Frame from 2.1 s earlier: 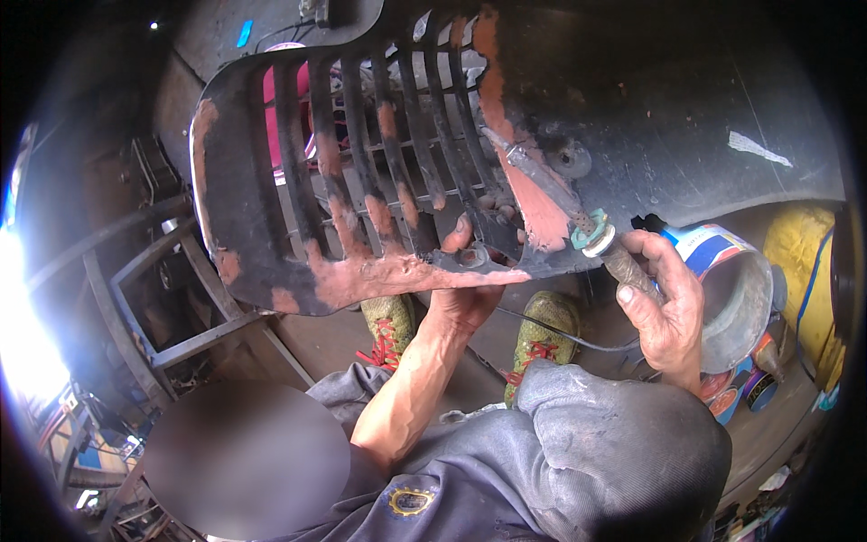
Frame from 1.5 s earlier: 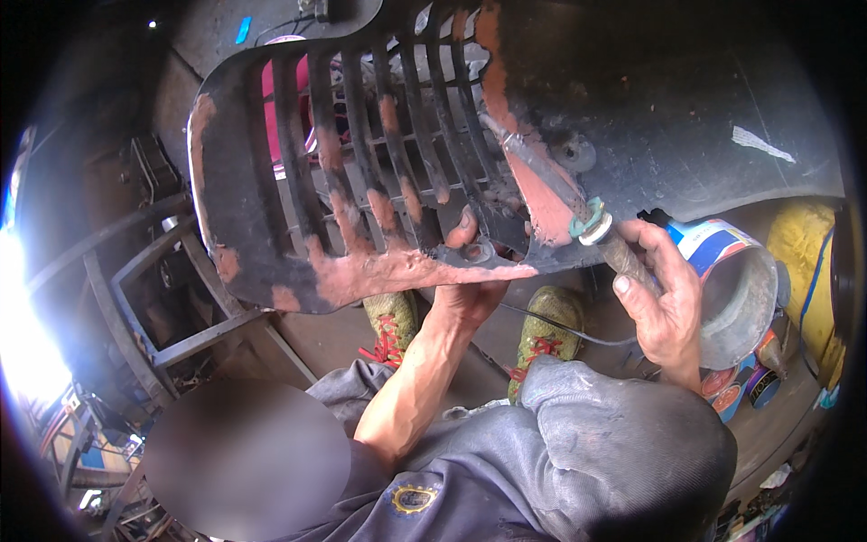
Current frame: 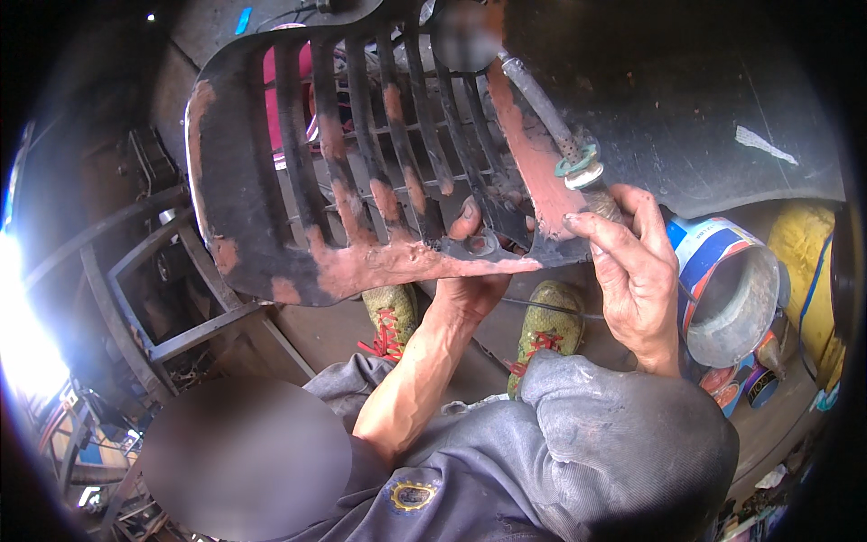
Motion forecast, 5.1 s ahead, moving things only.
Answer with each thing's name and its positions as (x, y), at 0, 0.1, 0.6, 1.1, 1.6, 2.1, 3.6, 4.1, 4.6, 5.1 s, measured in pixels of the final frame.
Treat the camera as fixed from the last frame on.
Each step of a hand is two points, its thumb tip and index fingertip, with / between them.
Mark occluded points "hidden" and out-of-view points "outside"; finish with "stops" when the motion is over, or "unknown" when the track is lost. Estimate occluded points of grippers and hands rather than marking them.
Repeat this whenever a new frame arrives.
soldering iron with wooden handle: (574, 156) (573, 152) (596, 156) (603, 168) (604, 170) (602, 171) (481, 378) (408, 203) stops
small dark gray plastic piece: hidden hidden hidden hidden hidden hidden hidden (222, 261) (375, 342) (456, 345)
metal snips with brown handles: hidden hidden hidden hidden hidden hidden hidden hidden (534, 404) (553, 382)
left hand: (465, 207)/(499, 189) (464, 206)/(499, 187) (457, 206)/(493, 186) (446, 203)/(479, 182) (447, 203)/(479, 181) (445, 202)/(476, 181) (368, 314)/(367, 307) (215, 274)/(221, 251) (354, 344)/(383, 335) (442, 340)/(460, 344)
right hand: (591, 240)/(576, 216) (593, 239)/(578, 215) (597, 244)/(585, 210) (594, 252)/(590, 218) (595, 253)/(590, 218) (594, 251)/(587, 216) (572, 357)/(554, 299) (468, 208)/(454, 177) (568, 379)/(589, 367) (522, 391)/(549, 397)

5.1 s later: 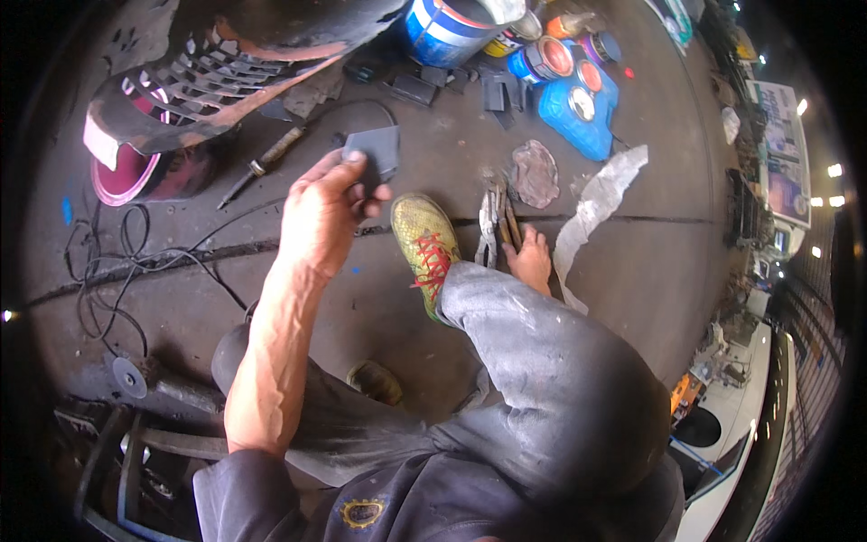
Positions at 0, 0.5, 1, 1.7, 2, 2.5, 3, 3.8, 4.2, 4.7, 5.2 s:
small dark gray plastic piece: (373, 152) (325, 134) (313, 130) (330, 161) (359, 166) (364, 153) (373, 170) (384, 180) (392, 192) (394, 205) (392, 191)
metal snips with brown handles: (507, 217) (502, 190) (411, 174) (412, 187) (425, 197) (431, 185) (432, 201) (440, 210) (444, 223) stops
left hand: (358, 153)/(376, 155) (330, 153)/(325, 142) (296, 141)/(308, 128) (363, 169)/(341, 137) (362, 182)/(347, 146) (372, 164)/(367, 148) (380, 192)/(366, 154) (388, 190)/(393, 175) (395, 207)/(386, 177) (397, 217)/(397, 209) (398, 194)/(392, 183)
right hand: (501, 252)/(521, 231) (502, 227)/(496, 212) (445, 213)/(431, 169) (444, 217)/(440, 183) (456, 223)/(459, 209) (476, 217)/(463, 184) (470, 233)/(470, 215) (476, 238)/(466, 207) (473, 248)/(474, 231) (486, 248)/(481, 229) (473, 248)/(470, 224)

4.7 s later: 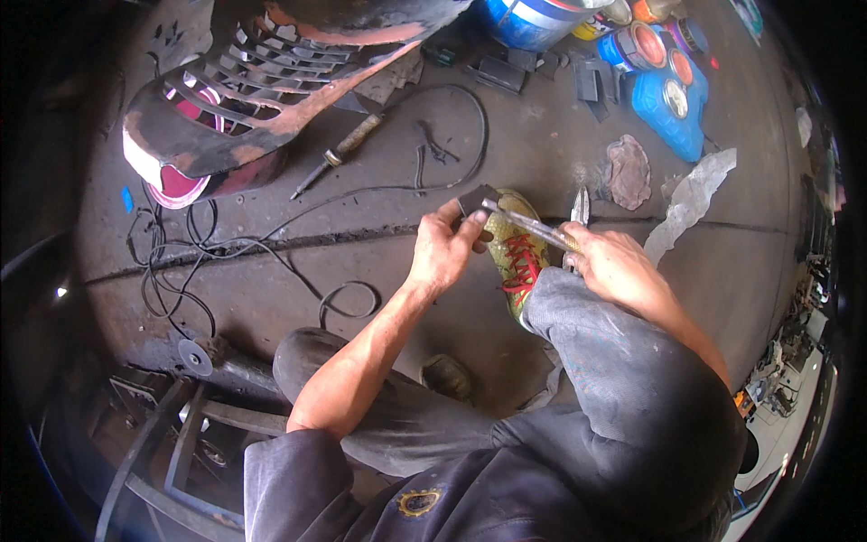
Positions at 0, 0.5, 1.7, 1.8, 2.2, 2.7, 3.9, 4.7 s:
small dark gray plastic piece: (478, 202) (476, 189) (449, 176) (438, 175) (447, 171) (449, 171) (471, 165) (402, 159)
metal snips with brown handles: (534, 226) (534, 227) (534, 231) (538, 216) (527, 194) (515, 204) (529, 205) (635, 267)
left hand: (482, 216)/(481, 206) (483, 195)/(477, 178) (446, 193)/(440, 169) (443, 193)/(441, 175) (437, 195)/(432, 159) (470, 201)/(457, 172) (475, 181)/(475, 172) (382, 190)/(394, 159)
right hand: (574, 256)/(570, 234) (560, 257)/(558, 228) (567, 263)/(559, 225) (577, 249)/(564, 210) (588, 224)/(561, 182) (563, 230)/(564, 201) (567, 230)/(568, 207) (621, 262)/(628, 258)

